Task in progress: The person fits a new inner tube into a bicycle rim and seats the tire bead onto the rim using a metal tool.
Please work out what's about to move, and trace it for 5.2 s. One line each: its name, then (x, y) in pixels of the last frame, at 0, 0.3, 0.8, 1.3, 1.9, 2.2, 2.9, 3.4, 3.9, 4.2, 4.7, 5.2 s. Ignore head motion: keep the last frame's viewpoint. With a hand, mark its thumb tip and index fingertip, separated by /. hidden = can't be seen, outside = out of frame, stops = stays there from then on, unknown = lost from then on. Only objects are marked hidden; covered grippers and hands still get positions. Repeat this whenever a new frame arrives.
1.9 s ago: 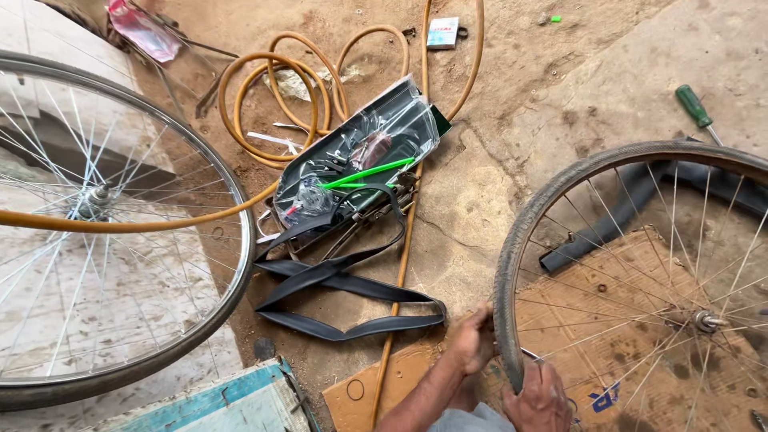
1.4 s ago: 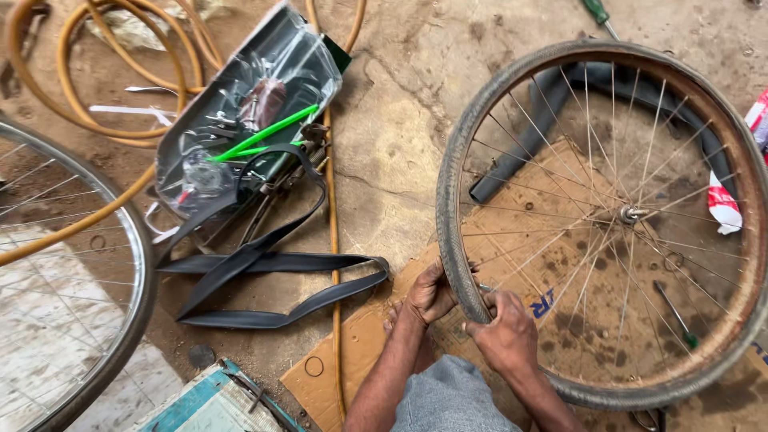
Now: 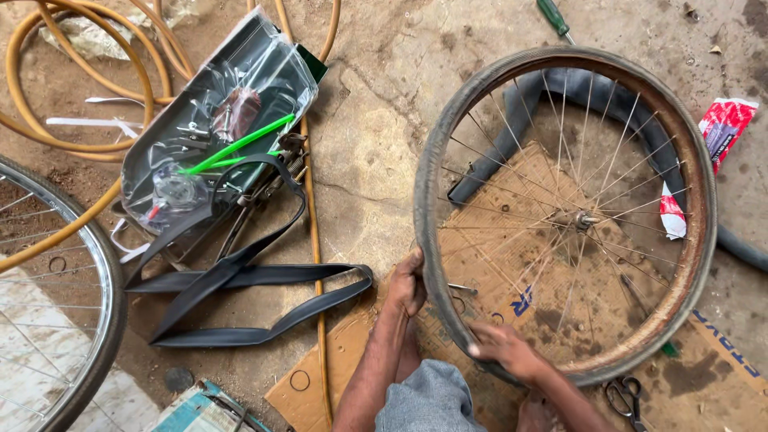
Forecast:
rusty bicycle wheel with tire: (569, 218) (573, 227) (574, 212) (566, 202) (565, 205) (575, 211) (566, 215) (598, 240) (568, 244) (594, 243) (574, 239) (554, 246)
left hand: (416, 250)/(433, 249) (403, 242)/(431, 249) (426, 257)/(442, 258) (414, 232)/(432, 238) (409, 247)/(431, 251) (426, 265)/(446, 262) (411, 248)/(438, 257) (430, 268)/(450, 274) (407, 276)/(428, 281) (415, 282)/(441, 287) (409, 284)/(434, 288) (382, 248)/(401, 251)
right hand: (476, 348)/(474, 322) (489, 376)/(488, 359) (436, 243)/(427, 238) (464, 314)/(460, 300) (461, 323)/(458, 311) (431, 232)/(426, 226) (489, 350)/(484, 338) (501, 378)/(492, 355) (449, 297)/(434, 311) (435, 206)/(417, 211) (461, 338)/(455, 315) (495, 384)/(487, 374)

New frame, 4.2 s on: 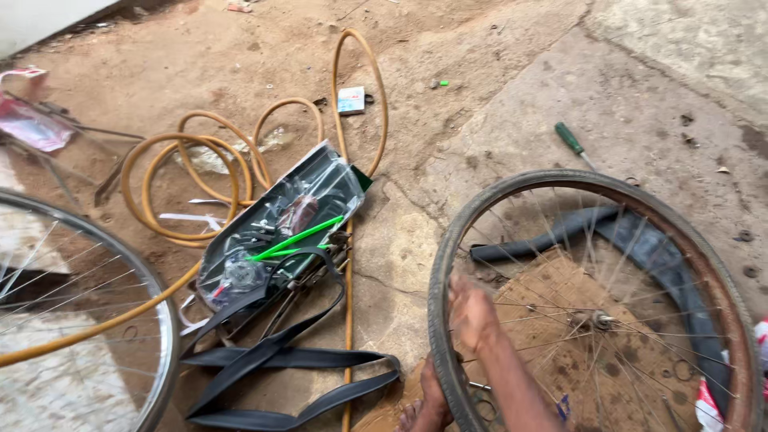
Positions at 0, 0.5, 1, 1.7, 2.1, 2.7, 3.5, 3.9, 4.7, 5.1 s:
rusty bicycle wheel with tire: (595, 324) (579, 323) (564, 330) (558, 319) (561, 325) (557, 303) (538, 295) (559, 320) stops
new black inner tube: (282, 354) (282, 354) (282, 354) (282, 354) (282, 354) (282, 354) (282, 354) (282, 354) (260, 377) (317, 399)
left hand: (431, 351)/(455, 359) (425, 352)/(449, 359) (403, 315)/(420, 320) (421, 354)/(439, 365) (412, 327)/(434, 342) (411, 341)/(436, 351) (382, 281)/(416, 302) (379, 346)/(366, 343) (324, 330)/(307, 322) (320, 197)/(309, 185)
right hand: (456, 274)/(440, 278) (472, 407)/(468, 387) outside (436, 289)/(432, 282) outside (454, 417)/(454, 407) outside outside outside/(614, 427) outside/(611, 429)

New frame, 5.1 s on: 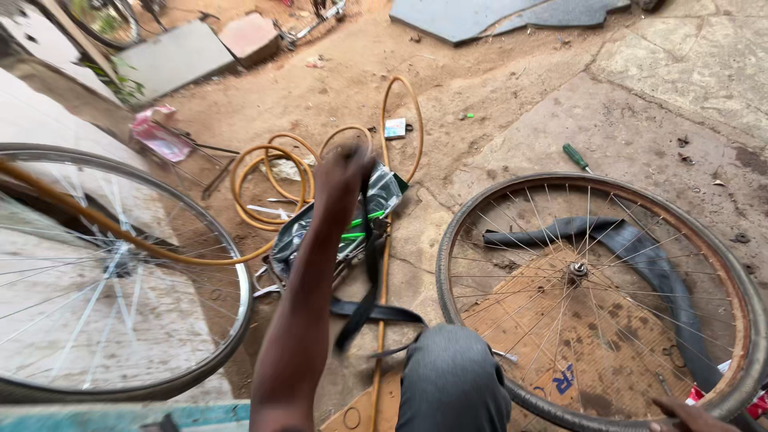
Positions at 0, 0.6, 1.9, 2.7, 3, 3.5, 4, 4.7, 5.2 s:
rusty bicycle wheel with tire: (594, 290) (565, 293) (607, 301) (607, 306) (595, 313) (611, 306) (617, 323) (601, 338) (599, 338)
new black inner tube: (366, 276) outside (621, 272) (609, 275) (607, 288) (612, 273) (609, 291) (587, 326) (587, 329)
left hand: (372, 154)/(366, 148) outside (480, 277)/(496, 272) (489, 277)/(497, 277) (483, 346)/(499, 346) (502, 330)/(512, 326) (502, 374)/(509, 366) (480, 389)/(493, 386) (471, 363)/(481, 358)
right hand: (639, 416)/(643, 390) (674, 382)/(680, 346) (536, 392)/(529, 367) (543, 391)/(535, 364) (528, 391)/(520, 358) (520, 384)/(502, 366) (537, 413)/(515, 409) outside/(502, 427) outside

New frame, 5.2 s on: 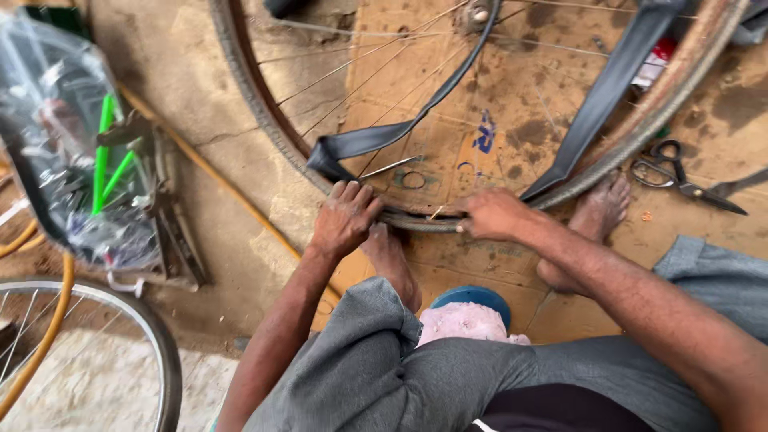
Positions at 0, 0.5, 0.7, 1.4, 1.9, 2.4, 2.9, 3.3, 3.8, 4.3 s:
rusty bicycle wheel with tire: (478, 36) (473, 27) (495, 27) (481, 49) (483, 42) (481, 38) (479, 38) (458, 33) (478, 46) (485, 50)
left hand: (373, 214)/(378, 200) (401, 226)/(404, 205) (416, 220)/(423, 203) (418, 228)/(423, 212) (420, 229)/(425, 215) (421, 233)/(424, 225) (423, 236)/(422, 229) (417, 239)/(415, 229) (420, 236)/(419, 222) (421, 244)/(423, 217)
right hand: (465, 228)/(459, 212) (456, 213)/(447, 199) (444, 206)/(440, 197) (431, 199)/(434, 193) (437, 206)/(439, 200) (434, 208)/(437, 193) (426, 214)/(440, 203) (421, 225)/(426, 215) (449, 245)/(433, 225) (448, 242)/(439, 222)

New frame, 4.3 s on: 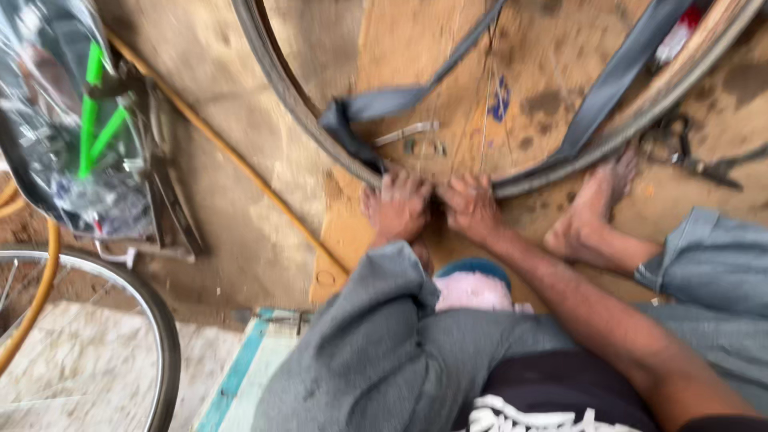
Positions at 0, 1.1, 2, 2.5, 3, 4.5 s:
rusty bicycle wheel with tire: (494, 14) (484, 8) outside (491, 3) outside outside
new black inner tube: (450, 66) (464, 67) (463, 53) (461, 64) (462, 56) (440, 20)
left hand: (423, 218)/(426, 191) (424, 197)/(422, 195) (422, 205)/(424, 195) (430, 202)/(427, 193) (429, 201)/(426, 194) (434, 198)/(429, 163)
right hand: (450, 217)/(440, 196) (447, 208)/(443, 198) (449, 214)/(436, 192) (450, 212)/(441, 196) (449, 204)/(439, 191) (629, 108)/(630, 101)

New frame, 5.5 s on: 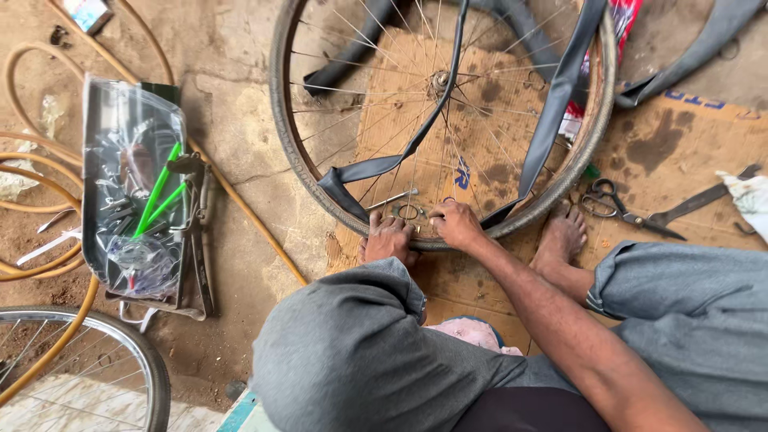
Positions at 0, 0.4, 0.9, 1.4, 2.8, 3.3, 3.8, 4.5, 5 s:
rusty bicycle wheel with tire: (442, 90) (464, 97) (459, 96) (458, 94) (461, 88) (452, 93) (452, 90) stops
new black inner tube: (442, 106) (459, 77) (458, 70) (456, 58) (456, 49) (443, 54) (440, 53) stops
left hand: (414, 255)/(408, 233) (420, 266)/(414, 236) (414, 239)/(397, 209) (415, 240)/(398, 206) (425, 230)/(409, 214) (413, 239)/(403, 216) (406, 235)/(404, 227) (401, 232)/(403, 214) (403, 231)/(403, 208)
right hand: (433, 221)/(432, 217) (426, 229)/(426, 221) (421, 233)/(416, 229) (415, 228)/(408, 216) (415, 215)/(413, 220) (412, 224)/(408, 221) (413, 233)/(412, 227) (410, 228)/(407, 219) (409, 217)/(413, 206)

